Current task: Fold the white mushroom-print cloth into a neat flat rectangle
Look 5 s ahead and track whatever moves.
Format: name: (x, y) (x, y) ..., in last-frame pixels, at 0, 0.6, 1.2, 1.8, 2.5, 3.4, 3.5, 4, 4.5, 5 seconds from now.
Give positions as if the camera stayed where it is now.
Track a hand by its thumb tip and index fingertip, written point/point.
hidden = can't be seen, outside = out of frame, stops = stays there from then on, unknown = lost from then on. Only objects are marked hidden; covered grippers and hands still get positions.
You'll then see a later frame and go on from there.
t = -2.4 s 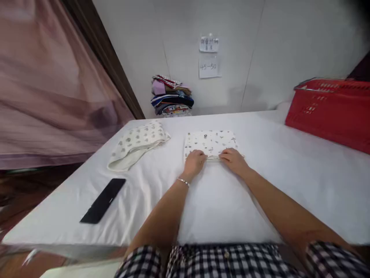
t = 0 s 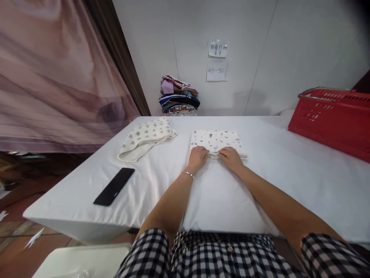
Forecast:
left hand: (208, 154)/(210, 154) (204, 156)/(205, 153) (197, 156)/(201, 154) (193, 157)/(196, 154) (190, 157)/(196, 153) (190, 157)/(190, 160) (190, 158)/(190, 160) (190, 159)/(190, 161) (190, 153)/(189, 158) (190, 153)/(190, 156)
right hand: (219, 154)/(217, 155) (219, 155)/(216, 156) (219, 155)/(217, 156) (217, 156)/(214, 153) (209, 156)/(206, 155) (195, 155)/(193, 157) (194, 156)/(192, 157) (195, 152)/(194, 157) (194, 157)/(193, 160) (247, 148)/(247, 151)

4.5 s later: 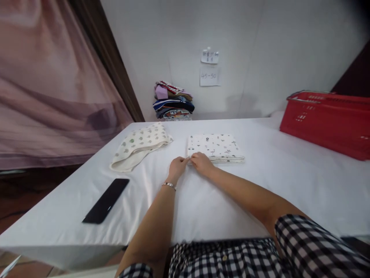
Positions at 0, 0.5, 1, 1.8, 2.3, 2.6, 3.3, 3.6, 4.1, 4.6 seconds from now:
left hand: (188, 158)/(187, 163) (188, 158)/(188, 161) (189, 158)/(187, 158) (193, 154)/(188, 159) (195, 156)/(190, 160) (198, 161)/(193, 163) (204, 147)/(196, 141) (201, 148)/(195, 142) unknown
right hand: (192, 162)/(192, 165) (245, 150)/(245, 153) (239, 155)/(245, 158) (238, 156)/(243, 158) (240, 153)/(241, 148) (243, 156)/(244, 149) (219, 144)/(218, 137) (220, 144)/(220, 139) (225, 141)/(225, 137) (228, 150)/(227, 145)

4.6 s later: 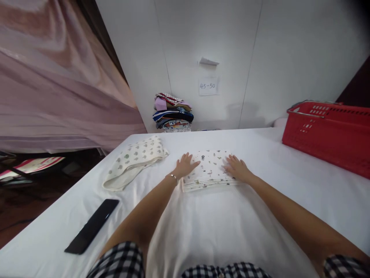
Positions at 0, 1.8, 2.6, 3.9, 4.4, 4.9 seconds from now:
white mushroom-print cloth: (210, 168) (207, 162) stops
left hand: (199, 165)/(193, 157) (187, 149)/(182, 146) (195, 177)/(195, 169) (189, 178)/(188, 171) (184, 177)/(184, 176) (189, 183)/(184, 180)
right hand: (224, 168)/(224, 161) (220, 143)/(224, 139) (236, 161)/(236, 164) (238, 169)/(237, 166) (237, 169)/(239, 164) (238, 169)/(239, 163)

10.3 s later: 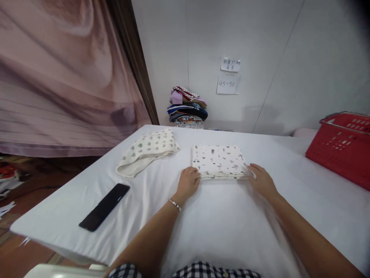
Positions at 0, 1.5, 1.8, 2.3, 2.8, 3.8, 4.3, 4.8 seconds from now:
white mushroom-print cloth: (219, 161) (219, 161) (219, 161) (219, 160) (219, 163) (225, 168) stops
left hand: (198, 178)/(202, 177) (196, 176)/(198, 169) (196, 175)/(199, 170) (195, 175)/(198, 171) (194, 175)/(197, 170) (192, 174)/(192, 166) (196, 174)/(197, 167) (202, 176)/(205, 173)
right hand: (248, 174)/(245, 167) (193, 157)/(192, 152) (194, 156)/(193, 152) (193, 154)/(193, 150) (238, 150)/(240, 148) (250, 177)/(250, 180) (252, 183)/(253, 179) (254, 190)/(250, 184)

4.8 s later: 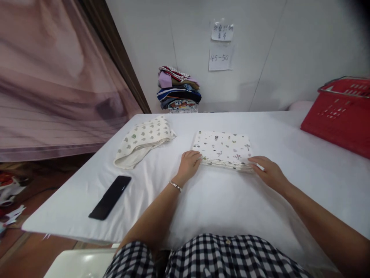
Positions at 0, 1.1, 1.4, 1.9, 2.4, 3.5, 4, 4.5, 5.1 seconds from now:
left hand: (201, 159)/(203, 156) (210, 159)/(211, 163) (210, 160)/(211, 162) (209, 157)/(209, 161) (210, 161)/(210, 163) (219, 171)/(224, 164) (207, 164)/(208, 159) (197, 153)/(192, 151) (202, 155)/(194, 152)
right hand: (251, 165)/(247, 161) (232, 162)/(231, 167) (232, 163)/(230, 166) (233, 163)/(229, 165) (236, 165)/(232, 167) (239, 169)/(232, 161) (239, 174)/(233, 163) (247, 152)/(252, 147) (254, 159)/(257, 152)

